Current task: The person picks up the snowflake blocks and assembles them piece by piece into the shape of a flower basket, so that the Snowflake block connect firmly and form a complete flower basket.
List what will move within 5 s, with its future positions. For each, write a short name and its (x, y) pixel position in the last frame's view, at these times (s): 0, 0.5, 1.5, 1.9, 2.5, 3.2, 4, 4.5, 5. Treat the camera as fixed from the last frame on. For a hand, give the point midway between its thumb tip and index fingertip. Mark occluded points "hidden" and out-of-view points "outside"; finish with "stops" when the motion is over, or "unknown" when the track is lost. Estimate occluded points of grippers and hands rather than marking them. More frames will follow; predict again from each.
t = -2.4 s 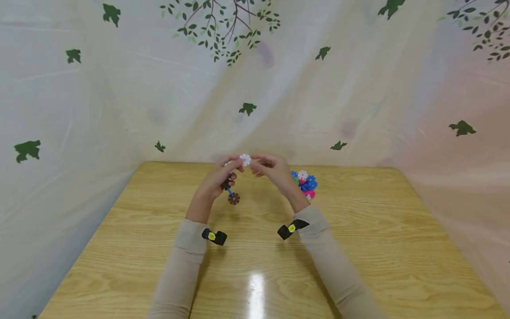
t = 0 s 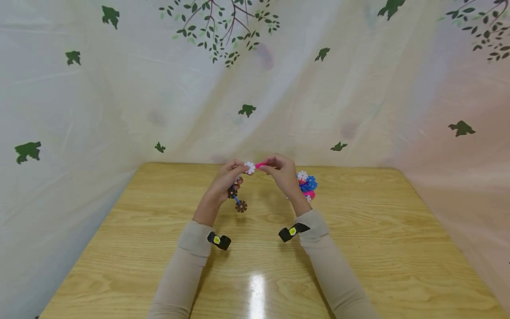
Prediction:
curved chain of brown, blue and white snowflake blocks: (238, 183) (238, 184) (241, 186) (244, 185) (236, 185) (216, 177) (221, 180) (230, 185) (234, 186)
pink snowflake block: (261, 165) (260, 166) (260, 166) (262, 166) (253, 166) (229, 158) (237, 162) (247, 167) (251, 168)
green snowflake block: (223, 185) (223, 185) (223, 185) (223, 185) (223, 185) (223, 185) (241, 192) (256, 182) (261, 168)
left hand: (249, 167) (248, 165) (248, 167) (250, 167) (248, 165) (226, 156) (235, 159) (245, 165) (248, 166)
right hand: (261, 164) (261, 165) (261, 165) (262, 165) (253, 165) (229, 182) (242, 193) (256, 179) (263, 165)

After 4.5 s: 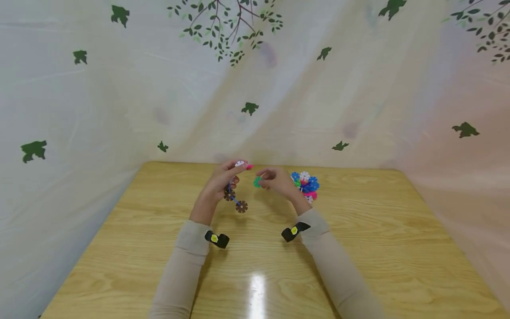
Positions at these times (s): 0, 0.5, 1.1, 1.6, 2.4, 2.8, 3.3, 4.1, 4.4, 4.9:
curved chain of brown, blue and white snowflake blocks: (232, 184) (236, 186) (237, 185) (239, 184) (239, 181) (243, 171) (251, 164) (272, 143) (291, 150) (300, 161)
pink snowflake block: (249, 167) (254, 168) (255, 167) (255, 166) (256, 165) (262, 161) (270, 156) (293, 148) (311, 155) (319, 165)
green snowflake block: (258, 182) (263, 167) (263, 166) (262, 166) (264, 164) (269, 161) (278, 157) (299, 152) (315, 160) (321, 170)
left hand: (248, 164) (251, 165) (253, 165) (255, 166) (250, 164) (253, 169) (260, 183) (261, 163) (277, 172) (285, 182)
right hand: (258, 179) (266, 165) (265, 164) (264, 164) (264, 163) (270, 159) (279, 155) (301, 152) (317, 159) (322, 169)

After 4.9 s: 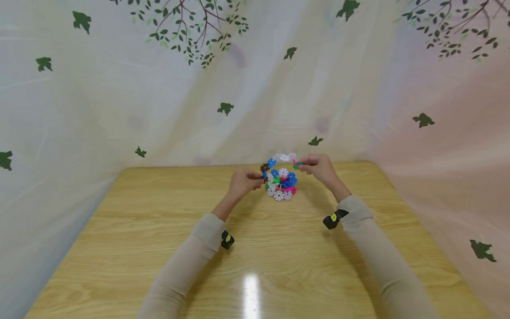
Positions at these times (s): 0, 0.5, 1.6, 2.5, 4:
green snowflake block: (297, 166) (295, 171) (294, 174) stops
right hand: (299, 164) (297, 167) (296, 172) (296, 173) (293, 176)

